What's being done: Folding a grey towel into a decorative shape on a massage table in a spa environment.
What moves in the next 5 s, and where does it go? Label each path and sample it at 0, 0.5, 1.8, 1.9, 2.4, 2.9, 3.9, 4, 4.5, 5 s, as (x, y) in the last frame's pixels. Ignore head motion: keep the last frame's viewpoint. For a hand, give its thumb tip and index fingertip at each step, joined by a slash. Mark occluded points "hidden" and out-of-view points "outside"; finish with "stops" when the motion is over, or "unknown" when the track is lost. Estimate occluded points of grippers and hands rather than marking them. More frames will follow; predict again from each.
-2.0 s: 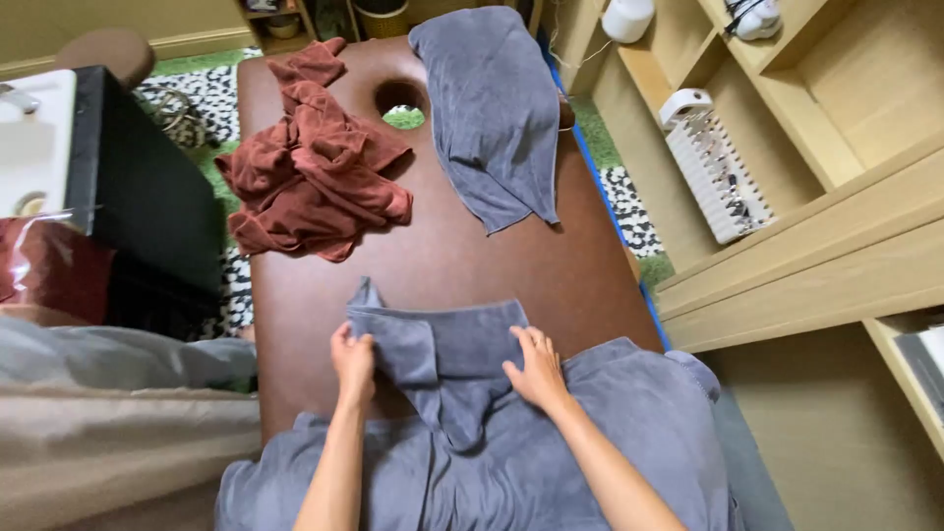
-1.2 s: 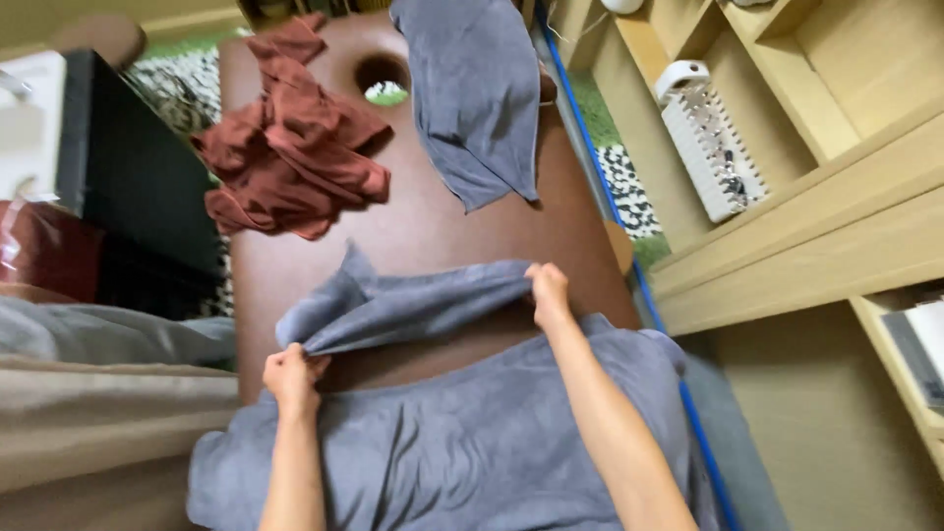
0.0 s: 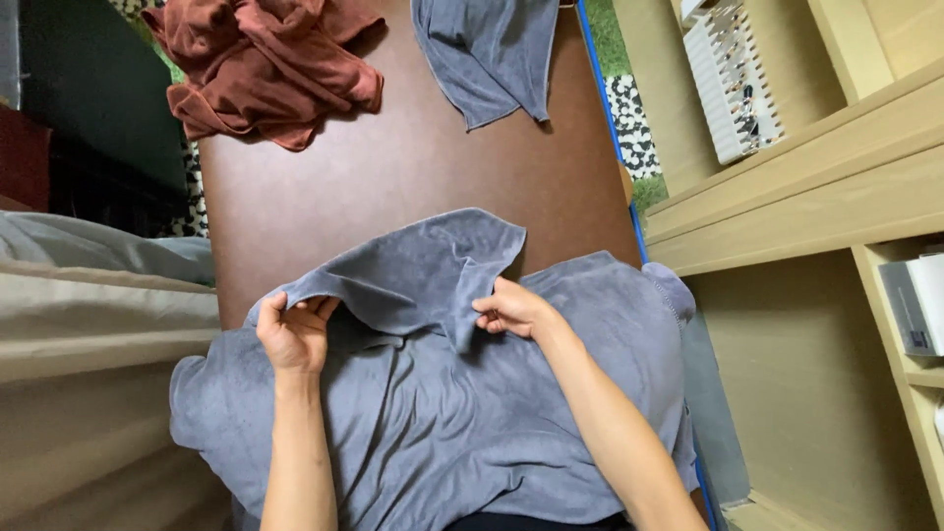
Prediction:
small grey towel: (416, 273) (381, 141) (411, 252) (411, 250) (413, 250) (419, 235) (425, 225) (430, 222) (425, 224) (422, 219)
left hand: (281, 295)/(293, 296) (131, 168)/(172, 165) (284, 324)/(256, 297) (340, 308)/(319, 277) (532, 304)/(527, 302) (480, 266)/(483, 269) (413, 205)/(412, 202) (405, 200)/(403, 197) (388, 200)/(385, 190) (394, 199)/(376, 187)
right hand: (471, 308)/(472, 293) (582, 89)/(585, 87) (533, 274)/(533, 277) (531, 273)/(530, 279) (524, 263)/(531, 274) (537, 205)/(534, 190) (529, 193)/(535, 191) (528, 192)/(534, 187) (542, 189)/(534, 187) (527, 185)/(527, 186)

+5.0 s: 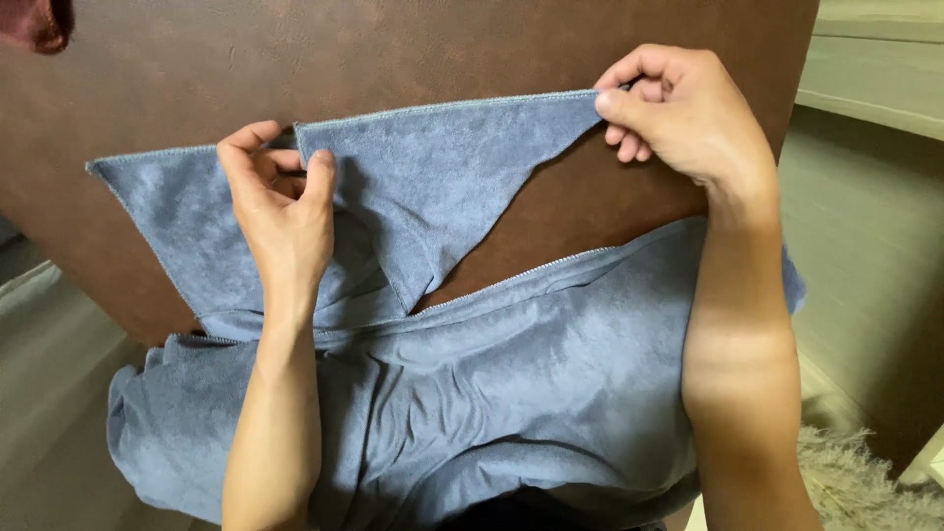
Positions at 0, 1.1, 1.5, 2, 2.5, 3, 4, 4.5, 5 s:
small grey towel: (381, 207) (425, 198) (373, 104) (372, 109) (380, 123) (387, 159) (413, 155) (368, 128) (365, 124)
left hand: (319, 155)/(274, 134) (392, 162)/(336, 93) (340, 65)/outside (391, 237)/(379, 255) (407, 237)/(388, 242) (377, 301)/(363, 298) (390, 142)/(364, 79) (327, 69)/outside (381, 269)/(369, 275)
right hand: (597, 97)/(597, 99) (565, 149)/(585, 80) (546, 87)/outside (545, 72)/outside (546, 78)/outside (563, 70)/(590, 12) outside outside/(681, 10) (659, 8)/(672, 17)

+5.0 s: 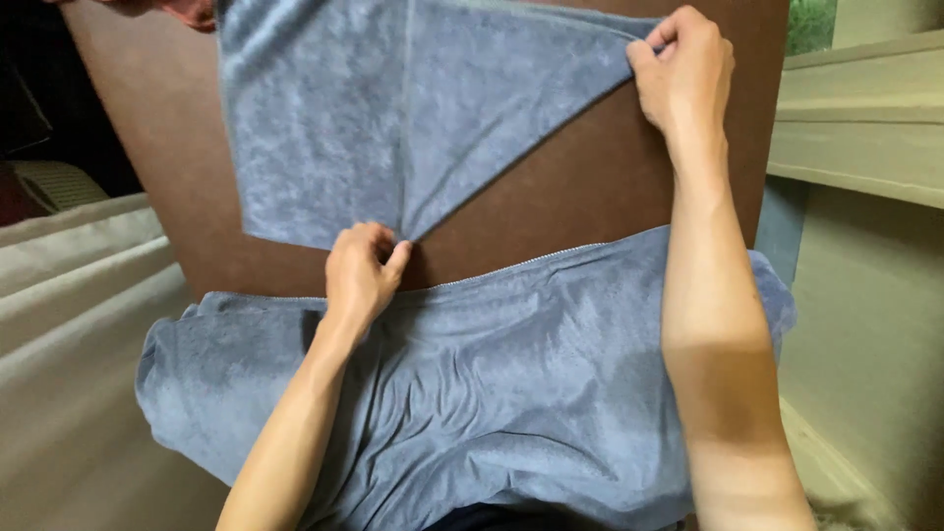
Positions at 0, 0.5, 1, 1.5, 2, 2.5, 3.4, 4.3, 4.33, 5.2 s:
small grey towel: (410, 115) (430, 163) (432, 161) (433, 164) (447, 165) (436, 161) (430, 159) (431, 147) stops
left hand: (403, 246)/(393, 250) (426, 292)/(408, 296) (363, 99)/(325, 36) (382, 66)/(374, 49) (452, 70)/(436, 68) (429, 59)/(421, 64) (421, 50)/(409, 51) (443, 257)/(421, 251) (441, 259)/(423, 258) (447, 202)/(426, 192)
right hand: (642, 49)/(651, 55) (656, 58)/(661, 67) (674, 71)/(687, 85) (722, 45)/(684, 48) (707, 62)/(672, 59) (676, 59)/(684, 57) (643, 60)/(660, 44) (507, 98)/(518, 53) (497, 107)/(509, 51) (469, 144)/(471, 70)

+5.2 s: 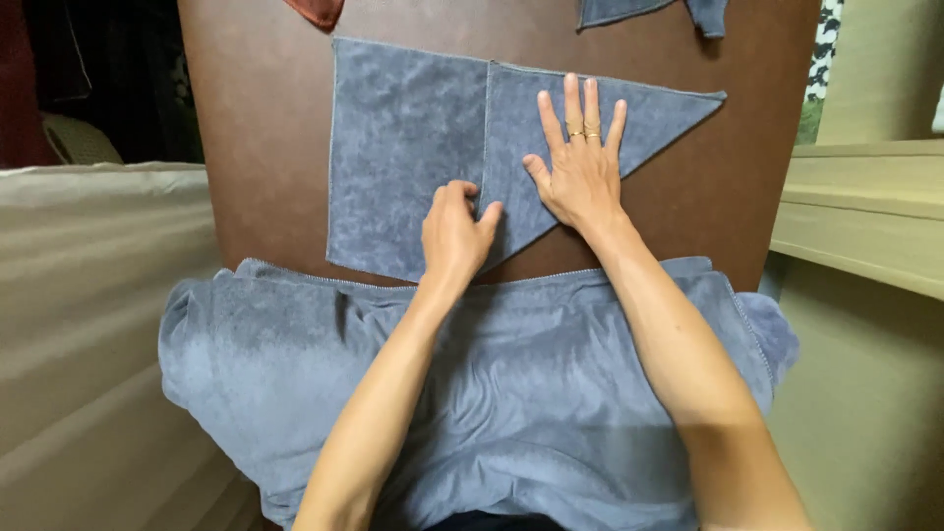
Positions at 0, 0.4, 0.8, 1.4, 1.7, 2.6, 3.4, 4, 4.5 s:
left hand: (495, 205)/(474, 193) (452, 209)/(448, 212) (546, 220)/(541, 160) (414, 209)/(380, 144) (397, 261)/(386, 189) (337, 226)/(321, 215) (331, 261)/(337, 239) (319, 203)/(319, 194) (329, 63)/(325, 84)
right hand: (524, 156)/(541, 92) (520, 151)/(543, 92) (581, 108)/(600, 53) (542, 153)/(567, 89) (444, 256)/(437, 197) (453, 272)/(456, 277) (451, 271)/(455, 274) (473, 247)/(461, 234) (502, 107)/(492, 81)

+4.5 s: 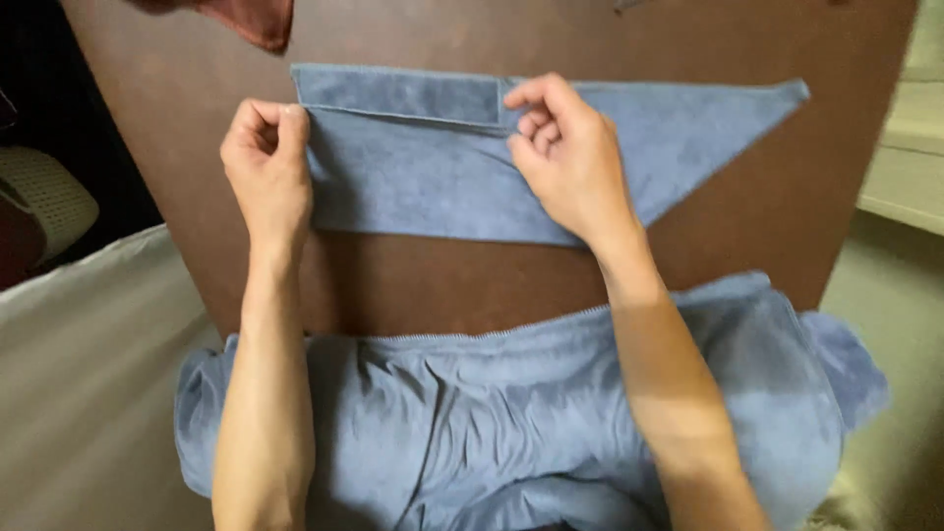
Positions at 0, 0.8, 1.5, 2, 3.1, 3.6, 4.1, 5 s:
small grey towel: (494, 170) (490, 135) (518, 145) (536, 156) (522, 160) (528, 214) (525, 184) (528, 190)
left hand: (292, 106)/(293, 135) (286, 70)/(282, 93) (310, 150)/(283, 125) (480, 187)/(474, 121) (478, 177)/(470, 109) (412, 218)/(374, 168) (374, 213)/(322, 213) (344, 208)/(317, 202)
right hand: (526, 144)/(512, 112) (530, 97)/(526, 95) (436, 151)/(486, 62) (457, 141)/(493, 67) (484, 163)/(498, 92) (517, 235)/(547, 175) (521, 312)/(529, 286) (472, 343)/(465, 316)

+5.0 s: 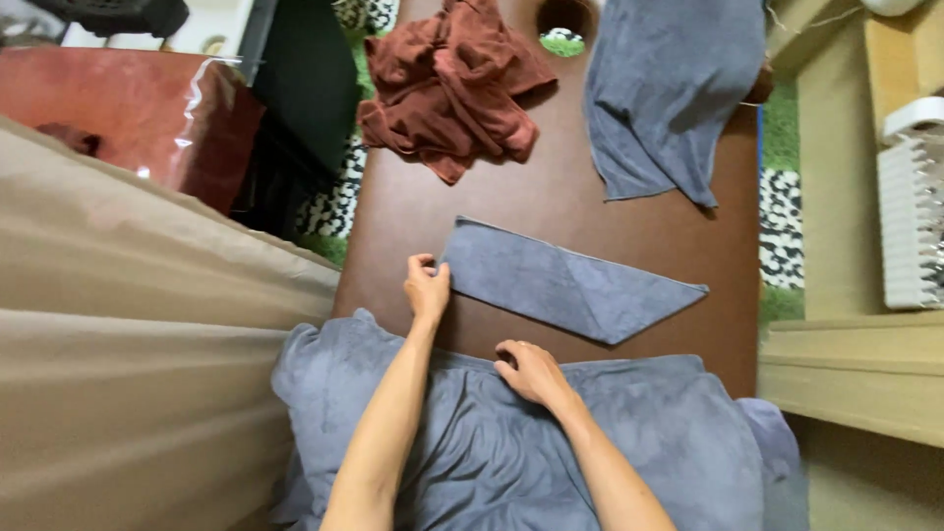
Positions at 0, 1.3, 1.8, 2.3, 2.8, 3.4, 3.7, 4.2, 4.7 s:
small grey towel: (553, 285) (541, 298) (532, 290) (535, 292) (539, 294) stops
left hand: (443, 266)/(429, 259) (446, 260)/(433, 244) (446, 254)/(439, 250) (449, 252)/(443, 245) (448, 254)/(441, 255) (446, 252)/(445, 251) (447, 252)/(445, 247) (446, 260)/(450, 253) (449, 262)/(446, 259)
right hand: (498, 365)/(497, 350) (453, 348)/(450, 341) (430, 319)/(438, 317) (434, 316)/(436, 319) (442, 320)/(440, 328) (447, 326)/(445, 339) (448, 326)/(449, 339) (446, 327)/(447, 329) (442, 319)/(444, 329)

